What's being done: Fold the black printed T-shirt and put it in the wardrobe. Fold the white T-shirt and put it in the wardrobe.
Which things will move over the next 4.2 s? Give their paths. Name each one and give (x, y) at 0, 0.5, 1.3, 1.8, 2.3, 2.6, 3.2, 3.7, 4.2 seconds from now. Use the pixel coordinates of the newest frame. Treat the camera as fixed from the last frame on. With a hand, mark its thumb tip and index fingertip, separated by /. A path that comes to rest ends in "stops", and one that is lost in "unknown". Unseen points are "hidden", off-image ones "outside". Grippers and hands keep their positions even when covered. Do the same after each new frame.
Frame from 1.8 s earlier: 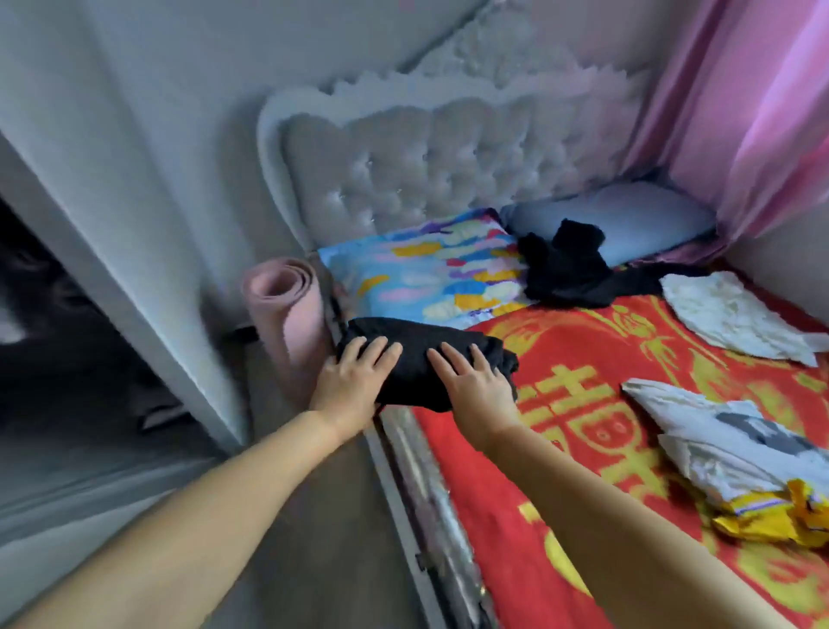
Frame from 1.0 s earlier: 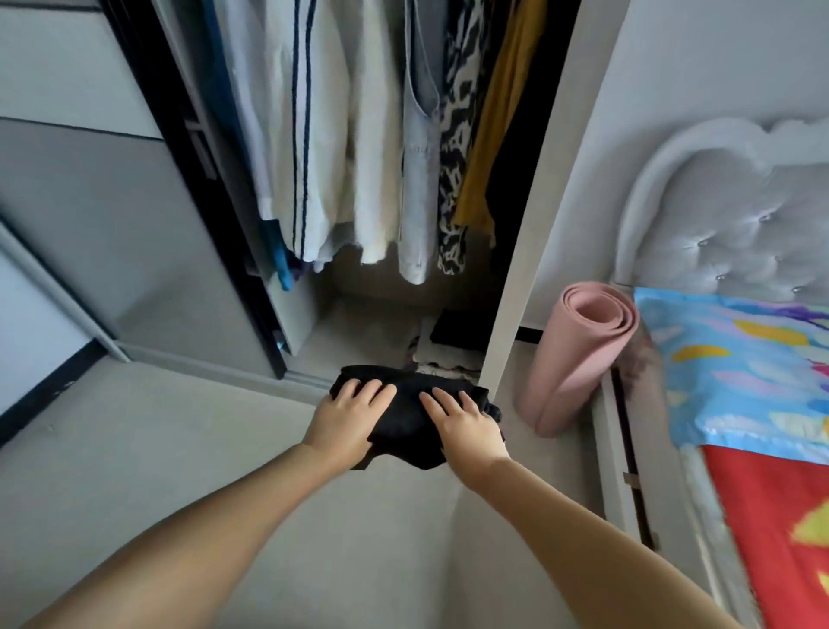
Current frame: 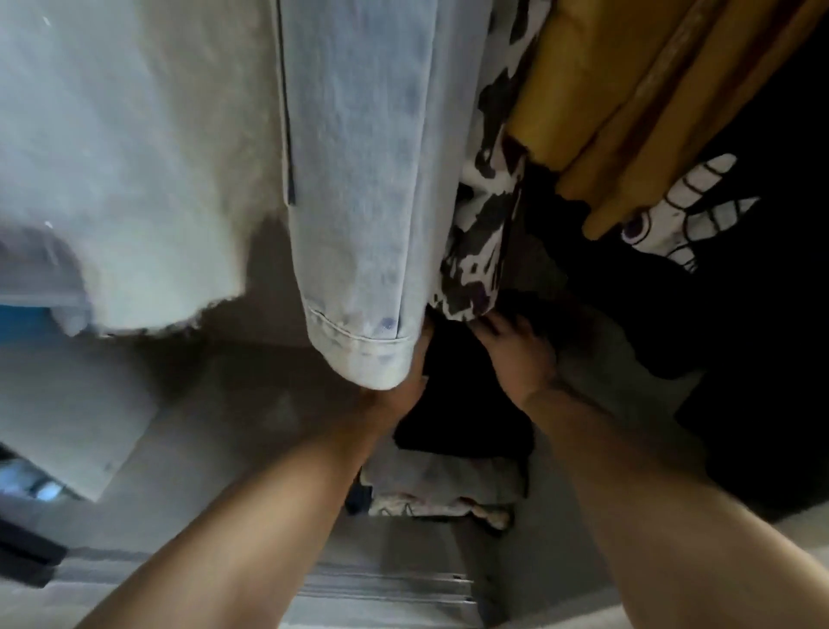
black printed T-shirt: (460, 376) (464, 403) (464, 390) (464, 390) (464, 390) hidden hidden hidden hidden
left hand: (421, 382)/(415, 334) (427, 434)/(442, 388) (425, 441)/(427, 400) (461, 550)/(455, 455) unknown
right hand: (480, 347)/(467, 318) (492, 434)/(472, 391) (454, 433)/(455, 403) (505, 500)/(512, 461) unknown

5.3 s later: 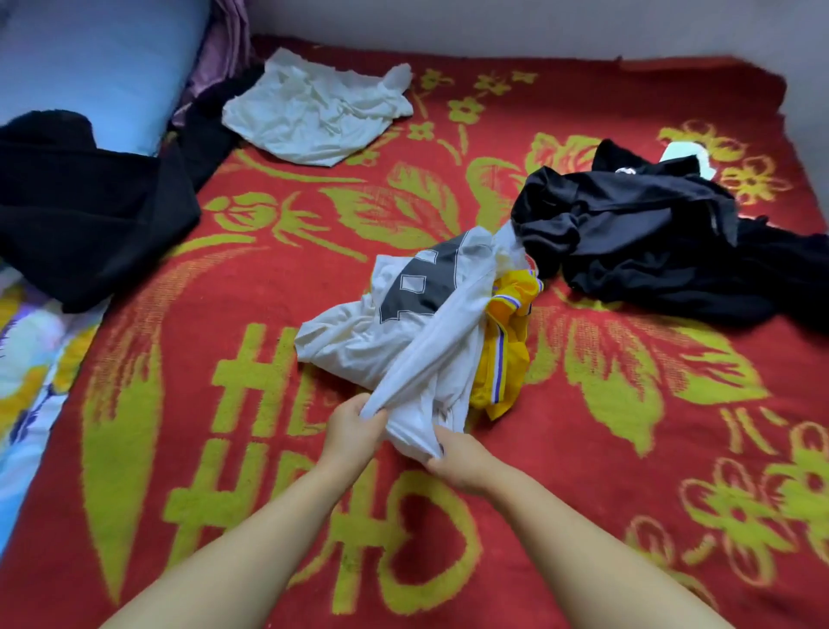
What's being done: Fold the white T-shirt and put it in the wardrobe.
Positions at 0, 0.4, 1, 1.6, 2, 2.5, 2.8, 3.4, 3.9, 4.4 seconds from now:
white T-shirt with dark lettering: (412, 331) (387, 375) (347, 272) (383, 287) (411, 171) (408, 473) (418, 450) (432, 409) (428, 402) (433, 426)
left hand: (379, 415)/(379, 425) (420, 528)/(421, 480) outside unknown
right hand: (426, 459)/(421, 447) (426, 364)/(410, 371) unknown

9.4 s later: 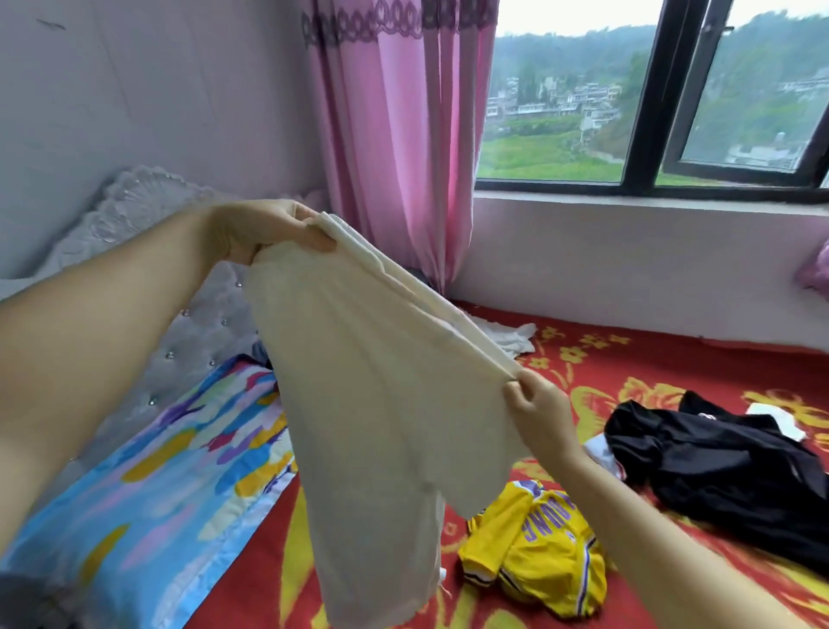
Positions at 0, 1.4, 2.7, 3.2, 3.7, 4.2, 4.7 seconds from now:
white T-shirt with dark lettering: (382, 402) (396, 498) (427, 595) (426, 596) (408, 543) (407, 537) (404, 590)
left hand: (344, 252)/(345, 252) (378, 591)/(399, 578) outside/(443, 604) outside outside outside/(414, 624) outside
right hand: (512, 383)/(513, 401) (499, 448)/(494, 447) (479, 625)/(454, 587) outside (466, 559)/(473, 543) (465, 610)/(438, 585) (453, 628)/outside

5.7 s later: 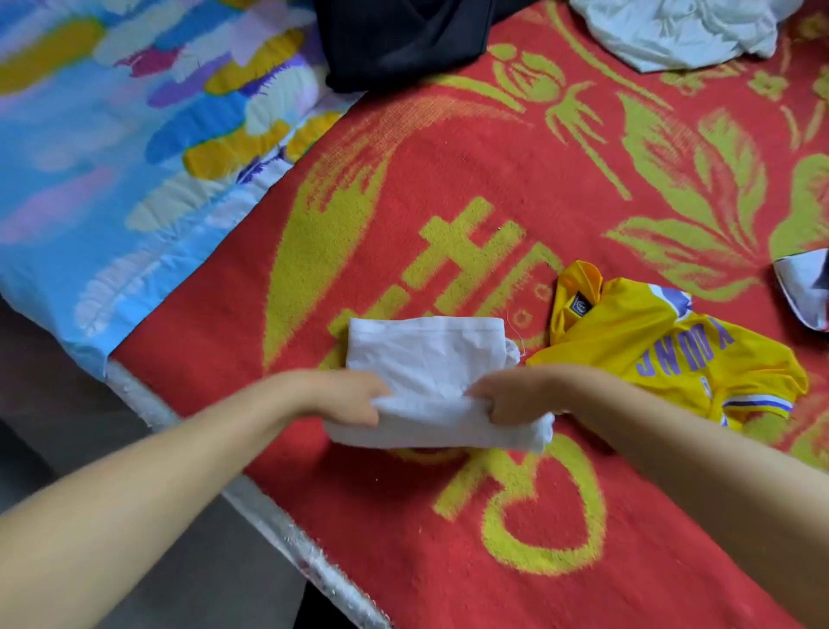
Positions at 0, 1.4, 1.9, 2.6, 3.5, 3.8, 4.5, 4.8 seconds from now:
white T-shirt with dark lettering: (434, 386) (375, 337) outside hidden outside outside outside outside
left hand: (365, 411)/(370, 416) (317, 346)/(366, 288) outside unknown
right hand: (496, 407)/(471, 408) (441, 348)/(382, 290) outside unknown

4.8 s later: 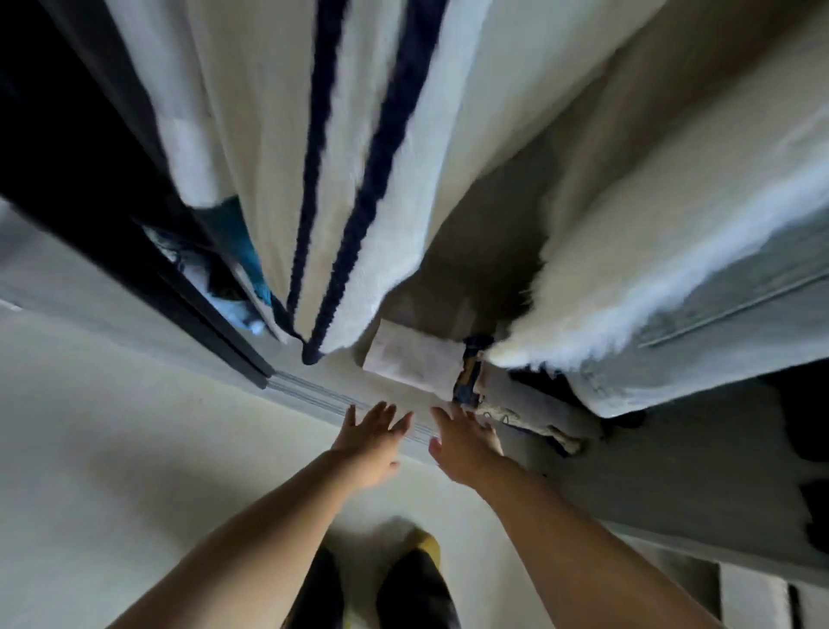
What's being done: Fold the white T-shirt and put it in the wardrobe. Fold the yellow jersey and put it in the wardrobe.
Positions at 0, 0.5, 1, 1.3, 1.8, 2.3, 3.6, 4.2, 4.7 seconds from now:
left hand: (395, 457)/(410, 406) (509, 590)/(540, 506) outside unknown
right hand: (432, 435)/(433, 406) (575, 585)/(571, 516) outside unknown

